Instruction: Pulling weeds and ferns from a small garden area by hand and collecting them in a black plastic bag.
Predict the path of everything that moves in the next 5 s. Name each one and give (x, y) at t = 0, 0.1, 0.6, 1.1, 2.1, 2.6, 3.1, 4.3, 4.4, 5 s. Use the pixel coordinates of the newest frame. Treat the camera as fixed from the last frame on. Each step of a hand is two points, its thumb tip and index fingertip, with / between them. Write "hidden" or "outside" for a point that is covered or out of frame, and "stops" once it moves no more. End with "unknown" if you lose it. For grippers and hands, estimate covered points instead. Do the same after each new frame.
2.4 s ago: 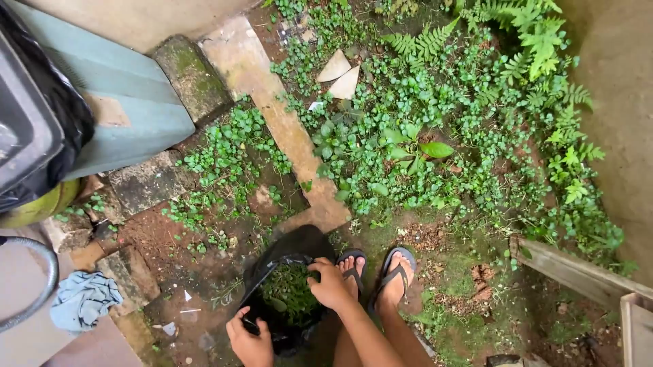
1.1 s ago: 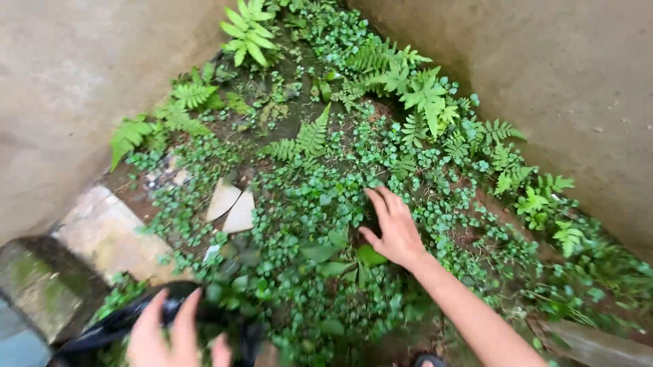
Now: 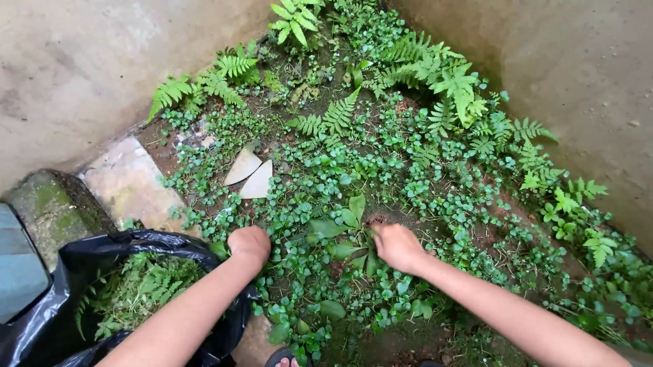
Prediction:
broad-leafed weed plant: (352, 236) (351, 235) (349, 237) (386, 234) (379, 226) (388, 204) (391, 192) stops
bunch of small weeds and fern fronds: hidden hidden hidden hidden hidden hidden (302, 214) (307, 245) (292, 224) (298, 250)
left hand: (260, 246)/(251, 249) (258, 242)/(256, 249) (249, 235)/(251, 244) (250, 237)/(244, 240) (244, 271)/(243, 272) (295, 209)/(279, 206) (290, 220)/(289, 221) (300, 272)/(285, 229) (278, 239)/(267, 192) (317, 274)/(299, 255)
right hand: (378, 244)/(372, 242) (376, 239)/(373, 233) (355, 230)/(347, 230) (398, 225)/(402, 215) (398, 220)/(392, 217) (405, 200)/(400, 190) (315, 223)/(298, 204) (324, 256)/(307, 229) (302, 230)/(285, 194) (293, 236)/(294, 222)

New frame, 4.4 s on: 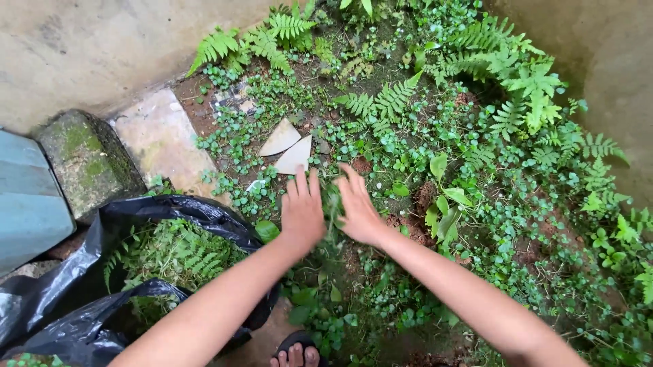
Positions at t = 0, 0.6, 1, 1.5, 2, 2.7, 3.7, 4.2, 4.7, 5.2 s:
black plastic bag: (153, 277) (153, 277) (153, 277) (153, 277) (153, 277) (153, 277) (173, 295) (160, 314) (201, 275) (201, 275)
bunch of small weeds and fern fronds: (333, 212) (334, 239) (359, 119) (355, 139) (346, 118) (374, 137) (159, 171) (199, 275) hidden hidden
left hand: (314, 225)/(310, 174) (355, 268)/(332, 244) (309, 176)/(290, 131) (280, 198)/(263, 180) (265, 199)/(266, 201) (260, 198)/(256, 190) (108, 330)/(69, 296) outside/(81, 323) (158, 306)/(103, 248) (375, 333)/(351, 273)
right hand: (344, 220)/(331, 180) (331, 224)/(332, 209) (363, 146)/(385, 91) (376, 156)/(368, 149) (359, 131)/(360, 114) (387, 147)/(378, 137) (130, 150)/(165, 164) (187, 298)/(169, 263) (262, 250)/(230, 247) (417, 312)/(433, 251)

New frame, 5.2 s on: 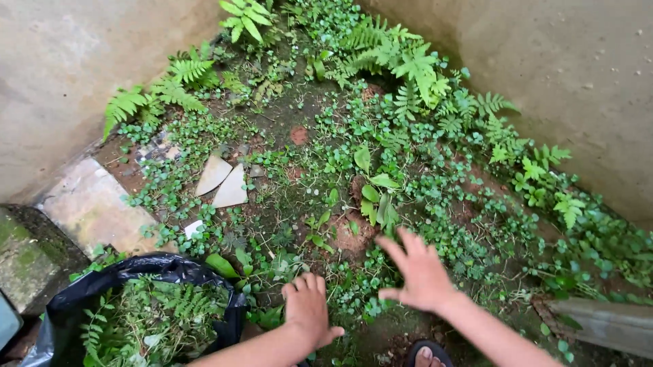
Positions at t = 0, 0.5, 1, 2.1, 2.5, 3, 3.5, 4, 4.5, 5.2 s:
black plastic bag: (143, 316) (143, 316) (143, 316) (143, 316) (143, 316) (143, 316) (143, 316) (143, 316) (143, 316) outside
handful of small leafy weeds: hidden (375, 301) (339, 300) (297, 298) (282, 282) (293, 277) (294, 300) (290, 309) (306, 318) (100, 345)
left hand: (344, 331)/(310, 281) (300, 331)/(302, 311) (296, 325)/(278, 333) (286, 286)/(273, 294) (264, 273)/(250, 246) (252, 268)/(251, 270) (251, 291)/(250, 293) (293, 335)/(277, 310) (259, 317)/(269, 314) outside
right hand: (375, 298)/(375, 236) (391, 315)/(381, 330) (360, 303)/(346, 298) (306, 311)/(308, 327) (305, 288)/(290, 276) (321, 236)/(316, 224) (332, 322)/(317, 324) (319, 333)/(300, 341) (335, 319)/(315, 317) (120, 342)/(77, 352)

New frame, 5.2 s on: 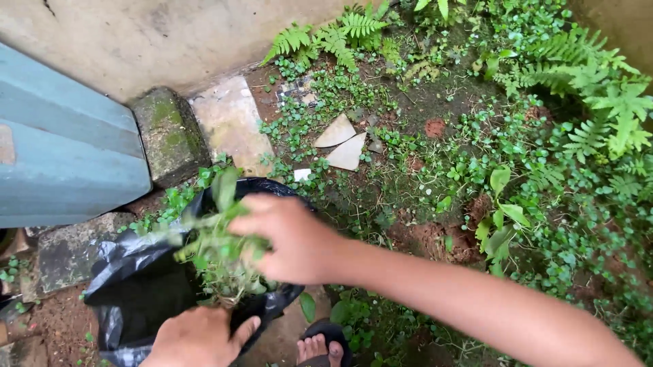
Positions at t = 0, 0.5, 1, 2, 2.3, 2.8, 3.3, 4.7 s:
black plastic bag: (194, 270) (201, 272) (216, 256) stops
handful of small leafy weeds: (219, 240) (250, 241) stops
bunch of ferns and weeds: hidden hidden hidden (391, 281) (402, 281) (432, 318) (411, 317) (499, 333)
left hand: (262, 315)/(222, 341) (264, 281)/(246, 263) (337, 333)/(349, 331) (327, 257)/(334, 248) (317, 249)/(332, 242) (379, 323)/(369, 277) (365, 280)/(379, 281) (454, 310)/(460, 294)
right hand: (259, 250)/(227, 241) (273, 234)/(259, 209) (371, 303)/(361, 309) (401, 292)/(388, 286) (426, 312)/(402, 277) (430, 337)/(430, 309) (419, 322)/(406, 326) (495, 356)/(502, 324)

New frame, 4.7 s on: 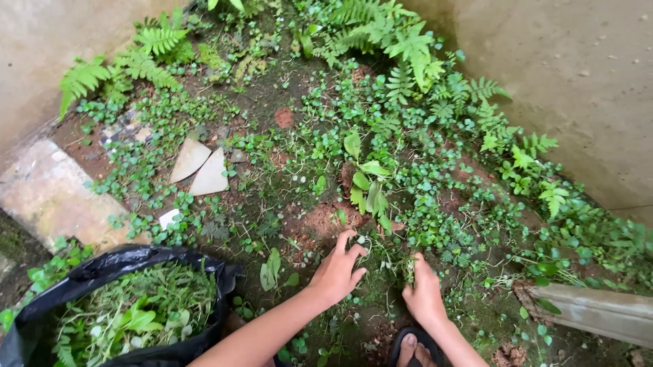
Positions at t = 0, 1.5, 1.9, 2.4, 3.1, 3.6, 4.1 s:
broad-leafed weed plant: (365, 178) (375, 184) (374, 127) (368, 129) (367, 124) (364, 129) (365, 131)
bunch of ferns and weeds: (408, 269) (445, 184) (424, 85) (424, 85) (448, 86) (500, 160) (482, 127)
clump of fern fronds: (383, 31) (383, 31) (383, 31) (383, 31) (402, 34) (380, 51) (334, 74)
left hand: (363, 273)/(363, 256) (378, 172)/(382, 172) (360, 86)/(361, 80) (351, 84)/(350, 83) (398, 45)/(400, 40) (381, 69)/(383, 73) (346, 84)/(334, 81)
right hand: (412, 290)/(407, 260) (429, 188)/(434, 183) (394, 108)/(431, 83) (410, 102)/(403, 108) (436, 107)/(434, 110) (491, 185)/(486, 189) (473, 140)/(487, 138)

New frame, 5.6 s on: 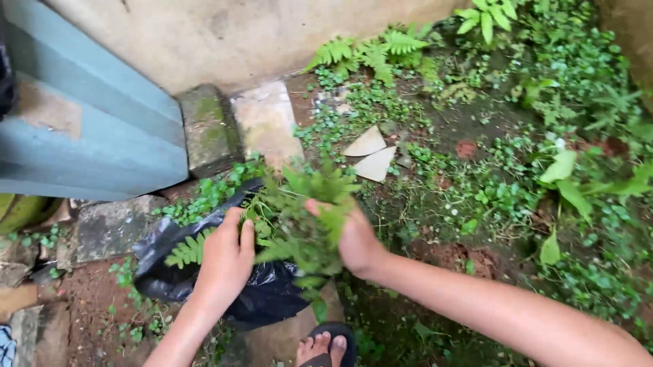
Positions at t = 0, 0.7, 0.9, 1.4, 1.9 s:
black plastic bag: (235, 265) (254, 272) (255, 271) (251, 274) (241, 272)
bunch of ferns and weeds: (311, 219) (273, 265) (271, 264) (254, 273) (254, 273)
clump of fern fronds: (219, 236) (242, 306) hidden hidden hidden
left hand: (249, 223)/(252, 220) (225, 322)/(225, 315) (216, 320)/(197, 298) (195, 294)/(190, 262) (159, 280)/(156, 223)
right hand: (319, 202)/(301, 200) (276, 295)/(257, 294) (241, 324)/(224, 313) (243, 279)/(237, 269) (308, 211)/(278, 190)

